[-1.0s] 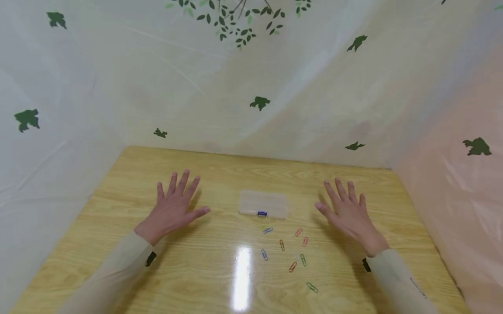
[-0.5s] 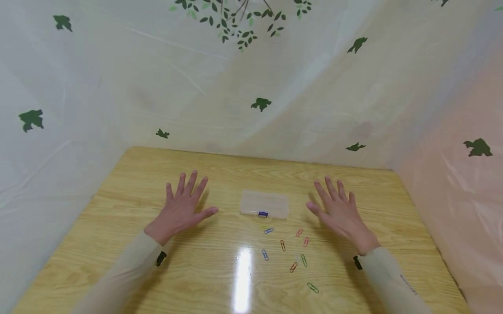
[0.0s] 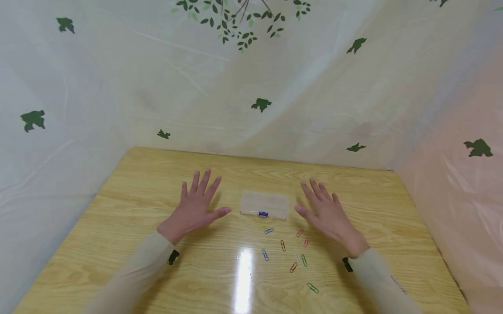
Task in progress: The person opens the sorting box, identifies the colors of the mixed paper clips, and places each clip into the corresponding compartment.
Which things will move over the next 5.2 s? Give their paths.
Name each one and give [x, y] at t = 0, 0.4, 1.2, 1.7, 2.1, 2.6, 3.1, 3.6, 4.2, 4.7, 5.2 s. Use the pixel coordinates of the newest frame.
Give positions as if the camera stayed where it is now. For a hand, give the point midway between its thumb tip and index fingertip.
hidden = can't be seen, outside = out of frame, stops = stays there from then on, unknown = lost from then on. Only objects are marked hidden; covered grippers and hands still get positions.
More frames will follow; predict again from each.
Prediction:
left hand: [224, 193] [237, 193] [249, 198] [251, 199] [252, 200] [254, 202] stops
right hand: [300, 195] [290, 198] [277, 205] [277, 206] [278, 206] [280, 204] [276, 204] [271, 213] stops

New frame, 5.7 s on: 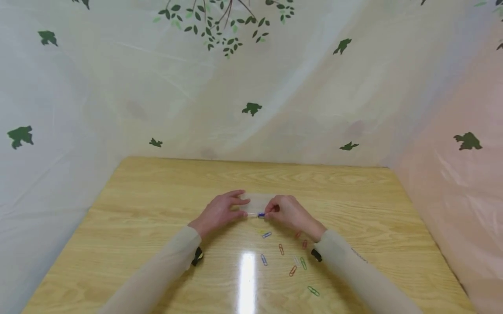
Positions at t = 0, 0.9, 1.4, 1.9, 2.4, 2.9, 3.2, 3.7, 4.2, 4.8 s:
right hand: [267, 216] [268, 219] [267, 217] [269, 213] [277, 206] [277, 210] [278, 211] [279, 209] stops

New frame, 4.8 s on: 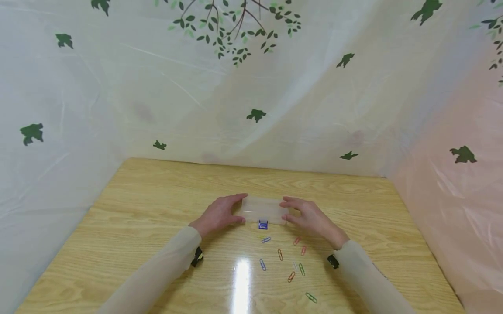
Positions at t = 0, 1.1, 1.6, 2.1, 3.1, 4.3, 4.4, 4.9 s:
right hand: [282, 211] [286, 199] [287, 192] [287, 189] [288, 186] stops

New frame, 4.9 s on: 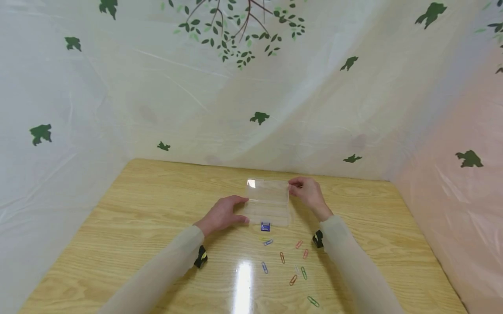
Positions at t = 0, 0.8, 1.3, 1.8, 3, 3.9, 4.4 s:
right hand: [289, 186] [289, 188] [294, 189] [300, 201] [299, 235] [298, 243] [298, 238]

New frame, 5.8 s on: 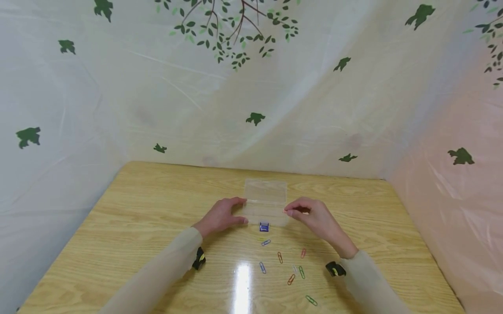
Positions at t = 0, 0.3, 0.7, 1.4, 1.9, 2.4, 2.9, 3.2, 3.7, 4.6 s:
pink paper clip: [285, 212] [281, 208] [277, 209] [275, 216] stops
right hand: [287, 212] [284, 208] [279, 210] [276, 214] [276, 216] [279, 214] [287, 214] [291, 218] [297, 224] [296, 255]

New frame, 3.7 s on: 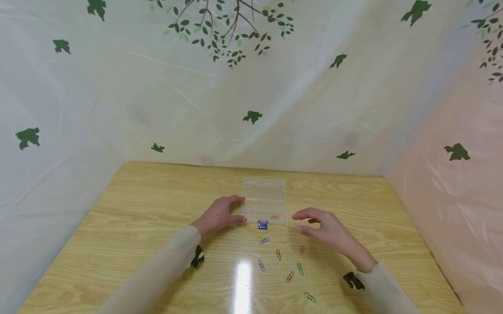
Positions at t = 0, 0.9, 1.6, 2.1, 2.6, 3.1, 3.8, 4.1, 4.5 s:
green paper clip: [300, 269] [300, 269] [300, 269] [300, 266] [301, 265] [301, 265] [295, 247] [292, 234] [289, 220]
right hand: [295, 222] [294, 253] [296, 266] [298, 266] [301, 265] [301, 263] [296, 245] [293, 235] [291, 221]

